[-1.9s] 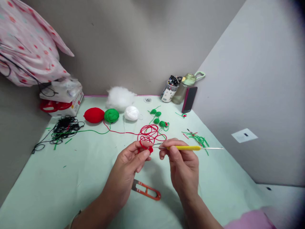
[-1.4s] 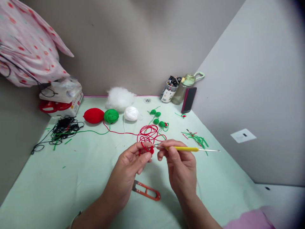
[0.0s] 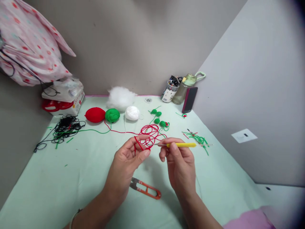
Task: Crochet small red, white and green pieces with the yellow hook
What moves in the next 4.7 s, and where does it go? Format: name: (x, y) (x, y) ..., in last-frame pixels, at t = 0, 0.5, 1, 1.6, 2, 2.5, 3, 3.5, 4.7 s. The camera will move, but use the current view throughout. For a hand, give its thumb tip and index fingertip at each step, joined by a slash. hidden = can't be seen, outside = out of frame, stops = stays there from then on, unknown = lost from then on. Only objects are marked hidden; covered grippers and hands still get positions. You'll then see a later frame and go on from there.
yellow crochet hook: (182, 145) (182, 146) (183, 148) (178, 152) (179, 149) (178, 146) (185, 147) (187, 175) (194, 157)
small red crochet piece: (147, 149) (148, 150) (150, 151) (153, 154) (153, 152) (154, 152) (156, 154) (155, 153) (152, 149)
left hand: (151, 147)/(148, 137) (151, 147)/(148, 148) (152, 150)/(149, 150) (157, 152)/(139, 128) (156, 151)/(137, 128) (154, 150)/(139, 128) (155, 150)/(150, 133) (155, 150)/(153, 137) (153, 148)/(154, 141)
right hand: (171, 141)/(164, 143) (171, 143)/(164, 145) (169, 146)/(162, 148) (160, 152)/(158, 151) (163, 147)/(160, 146) (166, 146)/(159, 147) (173, 147)/(166, 150) (166, 158)/(157, 154) (174, 151)/(166, 149)

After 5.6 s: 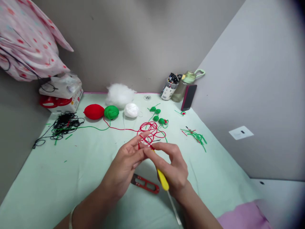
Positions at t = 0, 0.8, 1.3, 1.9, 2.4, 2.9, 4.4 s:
yellow crochet hook: (163, 179) (191, 147) (188, 143) (182, 141) (184, 159) (174, 167) (182, 167)
right hand: (155, 157)/(145, 152) (174, 143)/(167, 143) (173, 142)/(167, 143) (170, 142)/(163, 144) (165, 151)/(157, 148) (156, 153)/(147, 148) (162, 159)/(153, 154)

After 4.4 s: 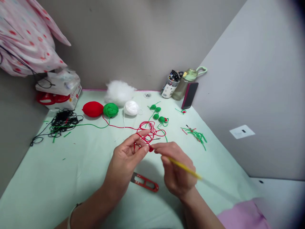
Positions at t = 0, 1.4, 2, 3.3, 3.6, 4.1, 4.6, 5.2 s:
yellow crochet hook: (182, 166) (184, 141) (189, 146) (181, 150) (179, 152) (172, 149) (172, 143) (171, 141)
left hand: (150, 142)/(148, 129) (151, 143)/(149, 131) (152, 143)/(152, 143) (150, 142)/(149, 128) (152, 141)/(151, 129) (154, 147)/(149, 131) (148, 144)/(150, 128) (147, 140)/(147, 127)
right hand: (162, 157)/(152, 153) (170, 139)/(164, 140) (174, 143)/(167, 143) (163, 144)/(158, 143) (160, 146)/(156, 145) (154, 146)/(153, 144) (155, 143)/(156, 140) (158, 142)/(158, 139)

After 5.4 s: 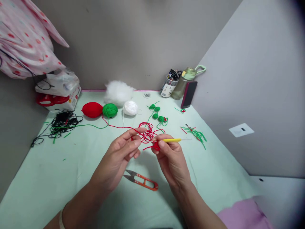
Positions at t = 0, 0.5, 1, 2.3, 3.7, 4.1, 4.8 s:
yellow crochet hook: (171, 141) (191, 145) (193, 145) (189, 147) (185, 149) (183, 150) (186, 151)
small red crochet piece: (156, 146) (172, 157) (175, 150) (168, 147) (163, 145) (158, 147) (163, 146)
loose red yarn strand: (146, 132) (145, 137) (143, 137) (127, 144) stops
left hand: (143, 137)/(146, 131) (146, 122)/(140, 128) (118, 144)/(133, 154) (167, 148)/(157, 135) (158, 139)/(151, 129) (157, 138)/(152, 128) (153, 145)/(154, 131)
right hand: (159, 140)/(158, 138) (177, 150)/(175, 148) (180, 143)/(176, 143) (170, 141)/(172, 139) (164, 142)/(167, 139) (162, 143)/(165, 141) (164, 144)/(168, 142)

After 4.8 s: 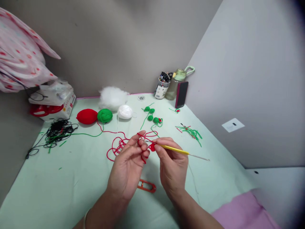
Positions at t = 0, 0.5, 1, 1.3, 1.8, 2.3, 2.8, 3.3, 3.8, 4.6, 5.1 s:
yellow crochet hook: (174, 149) (176, 151) (178, 165) (179, 143) (185, 152) (167, 174) (178, 144) (180, 142) (181, 145) (162, 180) (180, 142)
small red crochet piece: (152, 147) (152, 147) (149, 148) (146, 151) (145, 148) (145, 149) (146, 152) (147, 152) (147, 154) (146, 152) (145, 151)
left hand: (144, 146)/(144, 133) (151, 143)/(148, 133) (147, 144)/(143, 129) (144, 143)/(140, 128) (144, 142)/(143, 131) (147, 145)/(147, 134) (147, 145)/(143, 130) (147, 146)/(144, 132) (146, 146)/(146, 132) (150, 147)/(150, 135) (145, 145)/(147, 135)
right hand: (154, 144)/(157, 142) (155, 145)/(156, 143) (156, 149)/(152, 145) (166, 143)/(157, 143) (164, 149)/(157, 146) (155, 154)/(147, 149) (162, 146)/(155, 145) (165, 144)/(158, 144) (168, 146)/(159, 146) (152, 156)/(143, 151) (170, 141)/(163, 144)

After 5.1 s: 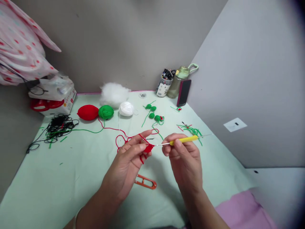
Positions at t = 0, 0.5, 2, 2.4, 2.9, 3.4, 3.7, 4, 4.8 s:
yellow crochet hook: (185, 140) (191, 144) (181, 165) (185, 139) (183, 144) (186, 144) (193, 151) (190, 144) (189, 154)
small red crochet piece: (148, 148) (148, 147) (154, 151) (151, 149) (153, 150) (152, 150) (153, 149) stops
loose red yarn strand: (122, 142) (127, 140) (131, 140) (127, 139) (128, 139) (126, 139) stops
left hand: (149, 142)/(150, 132) (150, 143)/(153, 136) (152, 144)/(155, 134) (150, 142)/(153, 131) (154, 145)/(154, 133) (155, 143)/(148, 129) (155, 144)/(150, 130) (155, 144)/(150, 131) (156, 146)/(140, 124)
right hand: (174, 139)/(168, 141) (175, 141)/(169, 140) (162, 152)/(157, 147) (176, 138)/(170, 140) (169, 143)/(162, 142) (173, 142)/(166, 143) (176, 147)/(168, 146) (177, 144)/(169, 145) (166, 148)/(159, 146)

